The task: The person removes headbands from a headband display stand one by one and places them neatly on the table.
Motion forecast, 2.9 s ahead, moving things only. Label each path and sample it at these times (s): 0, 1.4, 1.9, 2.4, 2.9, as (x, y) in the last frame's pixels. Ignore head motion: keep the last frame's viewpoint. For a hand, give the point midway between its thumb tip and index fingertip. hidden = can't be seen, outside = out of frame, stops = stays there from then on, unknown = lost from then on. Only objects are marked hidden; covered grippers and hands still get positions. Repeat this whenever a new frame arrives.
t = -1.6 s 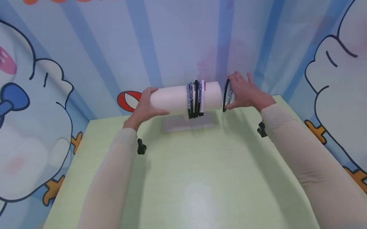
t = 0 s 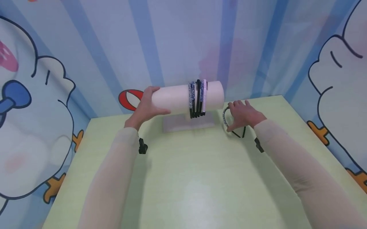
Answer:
right hand: (225, 117) (221, 120) (224, 108) (220, 96) (208, 89)

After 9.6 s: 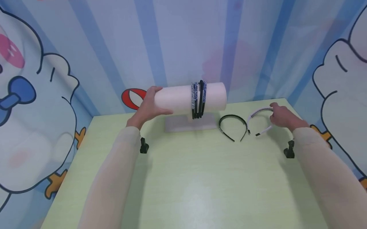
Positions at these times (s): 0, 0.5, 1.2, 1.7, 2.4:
right hand: (263, 111) (263, 117) (264, 116) (248, 101) unknown

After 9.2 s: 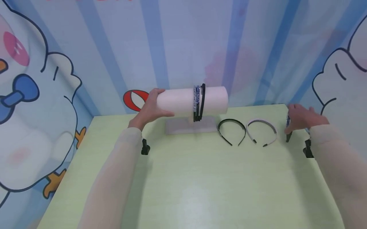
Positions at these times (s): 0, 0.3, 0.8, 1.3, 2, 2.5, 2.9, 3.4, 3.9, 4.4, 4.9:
black headband with blue rhinestones: (288, 123) (292, 129) (292, 129) (288, 129) (289, 131) (289, 130) (298, 130) stops
right hand: (277, 120) (278, 123) (278, 127) (275, 128) (274, 128) (272, 127) (259, 110) (229, 94) (209, 91) (202, 96) (198, 98)

